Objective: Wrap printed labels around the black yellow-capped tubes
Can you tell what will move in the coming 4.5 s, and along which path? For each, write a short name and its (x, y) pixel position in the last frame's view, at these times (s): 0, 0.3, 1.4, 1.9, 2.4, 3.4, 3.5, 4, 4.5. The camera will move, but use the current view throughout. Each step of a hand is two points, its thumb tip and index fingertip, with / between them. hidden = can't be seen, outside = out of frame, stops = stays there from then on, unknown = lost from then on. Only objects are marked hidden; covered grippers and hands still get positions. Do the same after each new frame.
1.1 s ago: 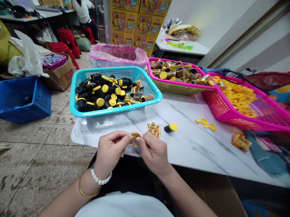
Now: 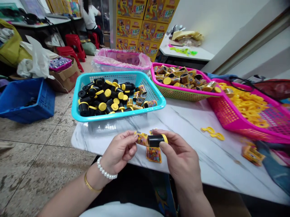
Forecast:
black tube with yellow cap: (157, 140) (154, 139) (141, 145) (141, 145) (140, 143) (150, 124) (148, 124) (149, 125) (146, 127)
yellow printed label sleeve: (142, 139) (141, 138) (131, 143) (137, 144) (136, 142) (148, 125) (145, 124) (148, 126) (147, 127)
left hand: (141, 135)/(137, 137) (140, 135)/(135, 138) (142, 144)/(140, 138) (141, 141)/(140, 137) (146, 144)/(144, 140) (152, 117)/(149, 125) (154, 120)/(149, 124) (151, 119)/(147, 128) (149, 114)/(151, 127)
right hand: (159, 140)/(157, 133) (155, 139)/(157, 133) (144, 150)/(143, 141) (146, 149)/(144, 144) (146, 150)/(145, 142) (155, 129)/(153, 119) (153, 130)/(153, 124) (152, 127)/(149, 122) (151, 133)/(151, 128)

